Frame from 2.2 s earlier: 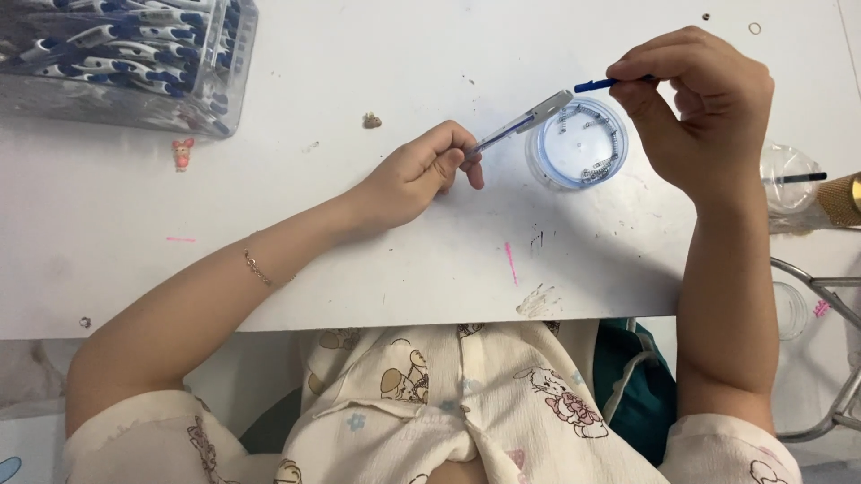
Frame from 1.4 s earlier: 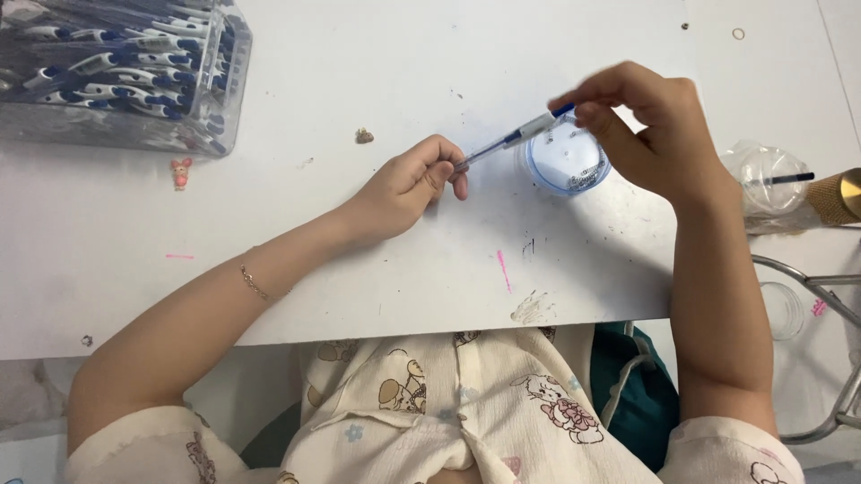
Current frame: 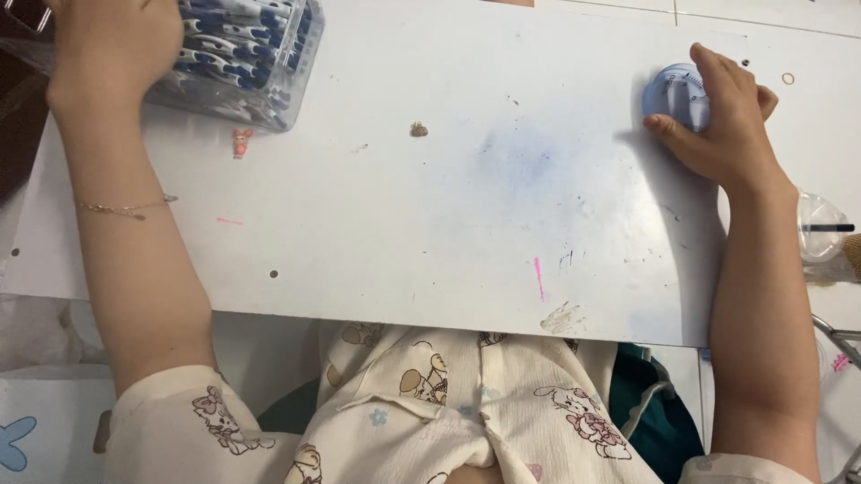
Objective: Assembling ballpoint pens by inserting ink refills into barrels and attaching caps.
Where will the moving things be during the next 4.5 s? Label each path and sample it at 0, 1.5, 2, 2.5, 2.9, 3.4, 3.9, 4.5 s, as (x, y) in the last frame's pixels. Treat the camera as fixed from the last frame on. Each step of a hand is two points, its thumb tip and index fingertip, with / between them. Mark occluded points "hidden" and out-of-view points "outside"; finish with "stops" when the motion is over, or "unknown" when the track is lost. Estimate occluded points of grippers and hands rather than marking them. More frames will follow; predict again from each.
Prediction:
bunch of blue and white pens: hidden hidden hidden (161, 6) (200, 83) (250, 182) (235, 175) (283, 177)
left hand: (175, 16)/outside (196, 60)/outside (177, 47)/outside outside/(156, 8) unknown
right hand: (641, 128)/(690, 49) (644, 114)/(662, 72) (642, 115)/(657, 76) (640, 115)/(655, 80) (644, 116)/(654, 80) (648, 117)/(662, 79) (645, 122)/(658, 83) (647, 121)/(656, 82)

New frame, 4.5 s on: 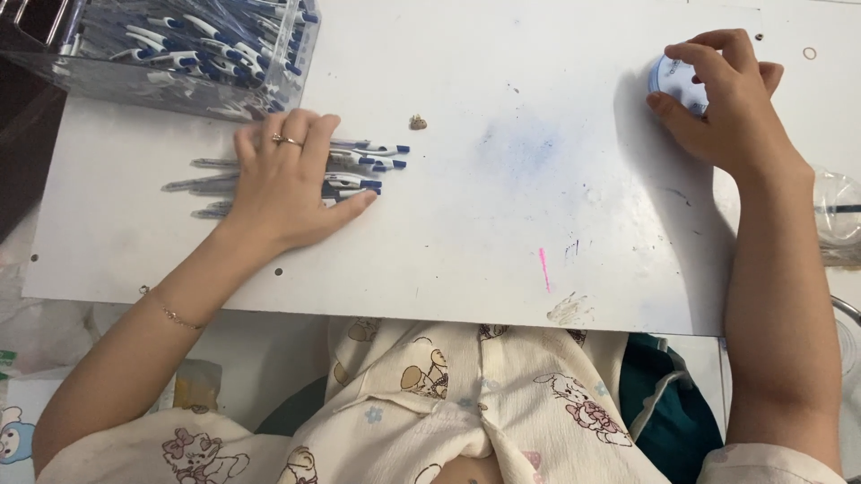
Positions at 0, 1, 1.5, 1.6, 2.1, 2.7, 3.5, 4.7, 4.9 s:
clear pen barrel with white clip: hidden hidden (352, 142) (354, 143) (408, 153) (425, 172) (400, 168) (395, 92) (376, 87)
blue pen plunger: hidden hidden hidden hidden hidden (507, 172) (569, 125) (609, 114) (609, 114)
blue ink refill: hidden hidden hidden hidden hidden hidden (499, 158) (536, 133) (539, 130)
left hand: (365, 189)/(332, 120) (364, 142)/(364, 116) (397, 167)/(405, 150) (399, 169)/(406, 152) (463, 174)/(474, 175) (484, 175)/(480, 171) (449, 160)/(443, 168) (473, 141)/(461, 155) (456, 131)/(464, 134)
right hand: (659, 102)/(667, 60) (614, 115)/(615, 73) (486, 206)/(468, 189) (489, 212)/(472, 189) (486, 207)/(479, 183) (528, 168)/(522, 169) (598, 139)/(600, 140) (546, 178)/(542, 159) (545, 175)/(542, 157)

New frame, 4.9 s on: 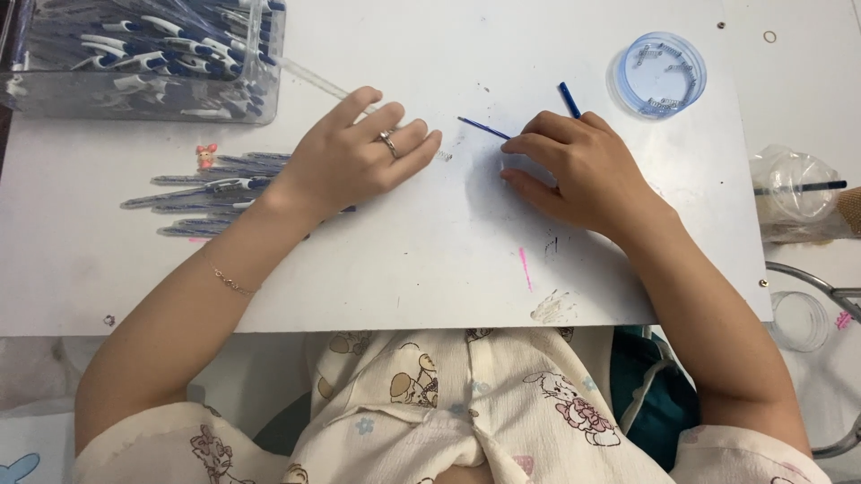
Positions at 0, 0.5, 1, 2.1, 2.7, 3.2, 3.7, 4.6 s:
clear pen barrel with white clip: (330, 87) (401, 134) (398, 91) (383, 104) stops
blue pen plunger: (569, 101) (569, 101) (569, 101) (541, 178) (545, 178) (550, 182) stops
blue ink refill: (490, 130) (499, 131) (499, 131) (476, 192) (484, 206) stops
clear pen barrel with white clip: hidden hidden hidden (326, 164) (357, 151) (410, 198) (376, 165) (341, 141)
blue pen plunger: hidden hidden hidden (377, 165) (414, 144) (476, 136) (527, 130) (535, 170)
blue ink refill: hidden hidden hidden hidden hidden hidden (475, 142) (475, 166)
left hand: (419, 129)/(427, 133) (438, 171)/(436, 186) (415, 142)/(424, 146) (356, 163)/(353, 153) (395, 156)/(402, 141) (462, 200)/(448, 189) (397, 156)/(441, 141) (399, 142)/(424, 138)
right hand: (512, 170)/(508, 151) (462, 152)/(459, 145) (674, 66)/(675, 63) (511, 199)/(510, 191) (507, 184)/(507, 176) (477, 189)/(484, 188) (556, 124)/(561, 127) (517, 182)/(519, 183)

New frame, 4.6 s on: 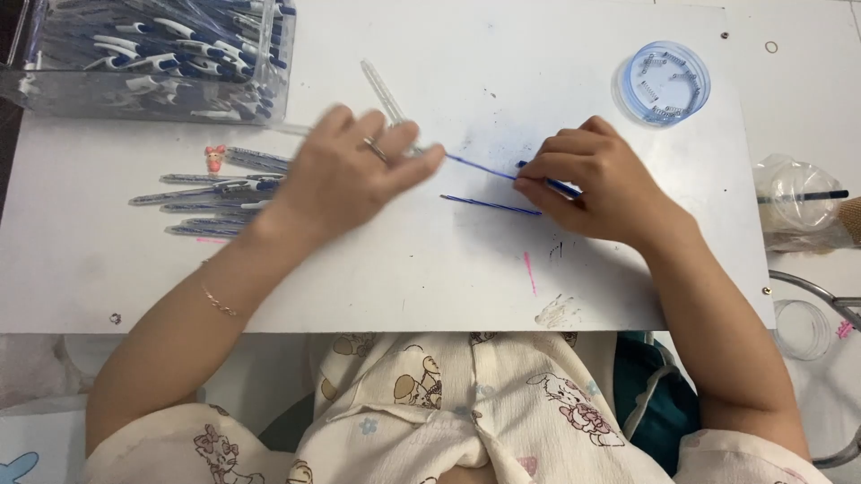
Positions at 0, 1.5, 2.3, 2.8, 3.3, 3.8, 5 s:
clear pen barrel with white clip: (350, 140) (335, 58) (420, 105) (426, 101) stops
blue ink refill: (482, 167) (488, 202) stops
clear pen barrel with white clip: hidden hidden hidden (322, 189) (407, 196) (400, 195) (350, 165)
blue pen plunger: hidden hidden hidden hidden hidden (475, 198) (518, 197)
left hand: (406, 142)/(432, 139) (382, 120)/(402, 121) (407, 137)/(421, 129) (366, 193)/(367, 187) (456, 204)/(454, 196) (455, 191)/(434, 195) (437, 172)/(426, 181)
right hand: (523, 183)/(525, 185) (643, 68)/(640, 56) (625, 88)/(630, 60) (588, 99)/(588, 81) (465, 213)/(465, 206) (488, 195)/(491, 192) (508, 208)/(516, 212)

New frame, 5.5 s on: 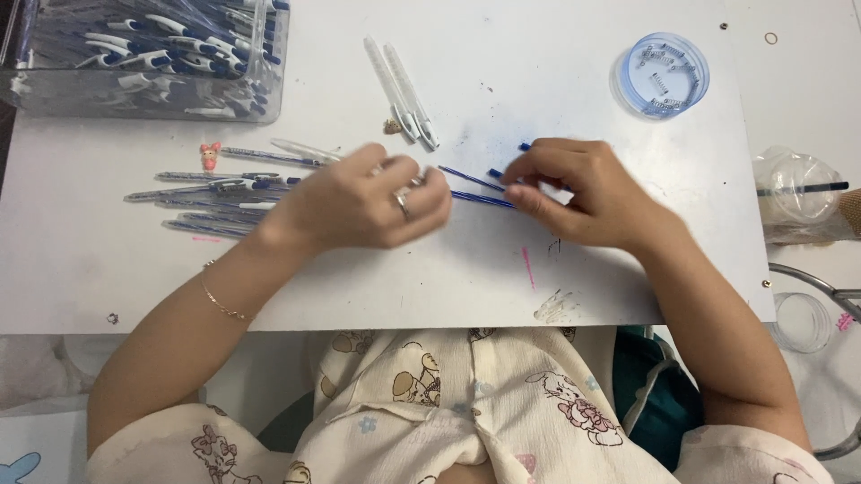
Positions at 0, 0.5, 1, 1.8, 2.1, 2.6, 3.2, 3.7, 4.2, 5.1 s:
clear pen barrel with white clip: (336, 159) (367, 170) (384, 125) (393, 95) stops
clear pen barrel with white clip: (272, 156) (272, 156) (272, 156) (272, 156) (312, 161) (411, 196) (360, 166) (328, 153) (359, 172) (320, 150)
blue pen plunger: hidden hidden hidden (367, 171) (402, 162) (462, 147) (538, 129) (525, 176) stops
blue ink refill: hidden hidden hidden hidden hidden hidden hidden (310, 147) (378, 164) (477, 189)
left hand: (434, 171)/(426, 185) (459, 202)/(454, 211) (413, 142)/(432, 140) (385, 116)/(406, 112) (364, 160)/(361, 143) (448, 198)/(450, 197) (395, 140)/(392, 155) (424, 158)/(424, 172) (463, 195)/(459, 201) (440, 163)/(425, 177)
right hand: (512, 186)/(504, 187) (485, 182)/(457, 200) (641, 77)/(639, 67) (592, 104)/(597, 100) (588, 107)/(589, 103) (467, 204)/(470, 199) (568, 130)/(565, 139) (554, 164)/(553, 164) (469, 207)/(461, 199) (517, 205)/(527, 198)

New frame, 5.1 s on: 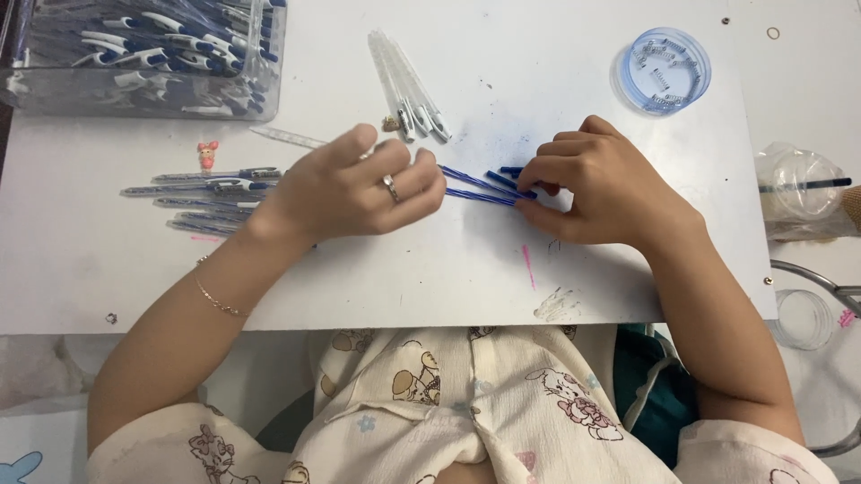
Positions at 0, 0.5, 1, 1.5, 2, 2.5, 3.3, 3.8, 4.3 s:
clear pen barrel with white clip: (316, 144) (389, 198) (401, 90) (413, 81) hidden hidden hidden hidden hidden
bunch of empty clear barrels: hidden hidden (420, 85) (420, 85) (420, 85) (382, 59) (526, 65) (532, 60) (566, 67)
clear pen with white clip: hidden hidden hidden hidden (277, 188) (281, 182) (280, 178) (299, 149) (412, 118)
left hand: (440, 160)/(425, 174) (469, 207)/(471, 234) (416, 130)/(416, 143) (437, 121)/(447, 123) (358, 87)/(400, 66) (323, 195)/(317, 175) (317, 189)/(323, 170) (337, 141)/(339, 143) (460, 100)/(455, 92)
right hand: (518, 202)/(528, 194) (485, 179)/(436, 215) (619, 85)/(610, 57) (638, 69)/(633, 47) (539, 106)/(539, 79) (366, 86)/(357, 43) (540, 82)/(512, 47) (539, 77)/(523, 42) (528, 77)/(502, 65)

